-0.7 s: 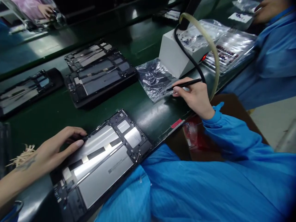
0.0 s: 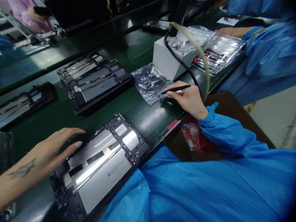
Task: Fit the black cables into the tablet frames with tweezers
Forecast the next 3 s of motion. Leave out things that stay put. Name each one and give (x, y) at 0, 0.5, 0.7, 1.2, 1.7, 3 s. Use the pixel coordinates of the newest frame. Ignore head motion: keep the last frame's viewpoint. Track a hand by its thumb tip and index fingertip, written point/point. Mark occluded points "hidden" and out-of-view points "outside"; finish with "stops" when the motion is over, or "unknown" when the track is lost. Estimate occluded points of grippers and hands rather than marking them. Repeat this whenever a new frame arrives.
black tweezers: (177, 89) outside outside (236, 111) (93, 107) (87, 121)
black and silver tablet frame: (99, 165) (107, 162) (109, 161) (117, 158) stops
black foam tray: (106, 182) hidden hidden hidden (119, 186) (119, 186)
left hand: (78, 138)/(85, 133) (237, 104)/(246, 103) (279, 100)/(288, 87) (213, 108)/(218, 89) (79, 146)/(88, 143) (82, 145)/(94, 142)
right hand: (166, 92)/(164, 91) (292, 114)/outside outside unknown

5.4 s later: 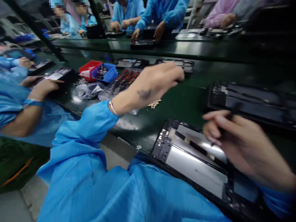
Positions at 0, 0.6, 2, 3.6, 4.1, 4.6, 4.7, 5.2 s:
black tweezers: (227, 122) (232, 124) (226, 122) hidden hidden (251, 135) (258, 134) (239, 128)
black flex cable: hidden (215, 106) (205, 111) hidden hidden (194, 136) (211, 139) (213, 108)
left hand: (170, 80)/(175, 83) (213, 144)/(217, 137) (208, 112)/(206, 111) (173, 114)/(174, 117) (136, 148)/(139, 147) (174, 144)/(173, 136) (204, 140)/(189, 132) (231, 118)/(204, 119)
right hand: (214, 117)/(206, 121) (209, 119)/(203, 123) (202, 122)/(199, 127) unknown

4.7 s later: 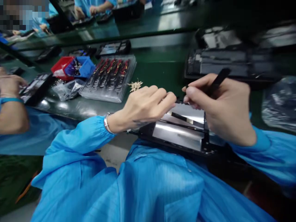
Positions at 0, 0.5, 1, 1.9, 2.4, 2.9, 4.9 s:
black tweezers: (214, 85) (202, 85) (215, 100) (218, 108) (218, 107) (221, 105) hidden
black flex cable: (181, 102) (178, 72) (179, 96) (192, 108) (193, 109) (193, 108) (196, 105)
left hand: (175, 104)/(164, 102) (190, 76)/(174, 87) (161, 97)/(163, 97) (174, 111)/(178, 109) (173, 110)/(178, 111) (174, 109)/(182, 107) (195, 98)/(193, 102)
right hand: (186, 88)/(186, 91) (179, 87)/(181, 92) (195, 99)/(198, 104) (206, 108)/(205, 112) (202, 108)/(204, 111) (205, 106)/(209, 111) unknown

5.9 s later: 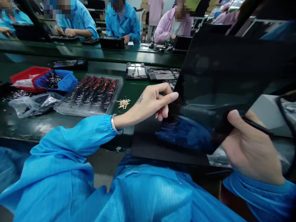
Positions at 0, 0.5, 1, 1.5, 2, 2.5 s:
black tweezers: (257, 126) (224, 122) (226, 122) (224, 131) (226, 138) (201, 143)
black and silver tablet frame: (217, 93) (191, 114) (192, 115) (195, 113) (199, 111) (167, 131)
left hand: (189, 91)/(168, 101) (174, 94)/(161, 105) (172, 95)/(162, 105) (173, 95)/(164, 103) (179, 95)/(165, 103) unknown
right hand: (225, 108)/(220, 107) (200, 117)/(199, 108) (202, 118)/(204, 107) (205, 119)/(204, 109) (207, 123)/(209, 112) (180, 151)/(175, 139)

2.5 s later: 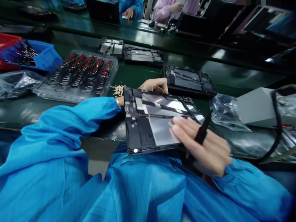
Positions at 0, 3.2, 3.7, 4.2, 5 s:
black tweezers: (202, 133) hidden outside (267, 136) (256, 130)
black and silver tablet frame: (164, 120) (206, 63) stops

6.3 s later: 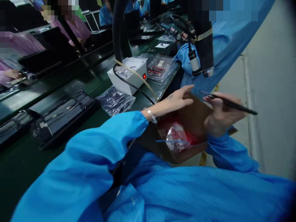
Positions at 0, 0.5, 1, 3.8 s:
left hand: (190, 101)/(196, 87) (138, 124)/(145, 108) (52, 179)/(62, 168) outside

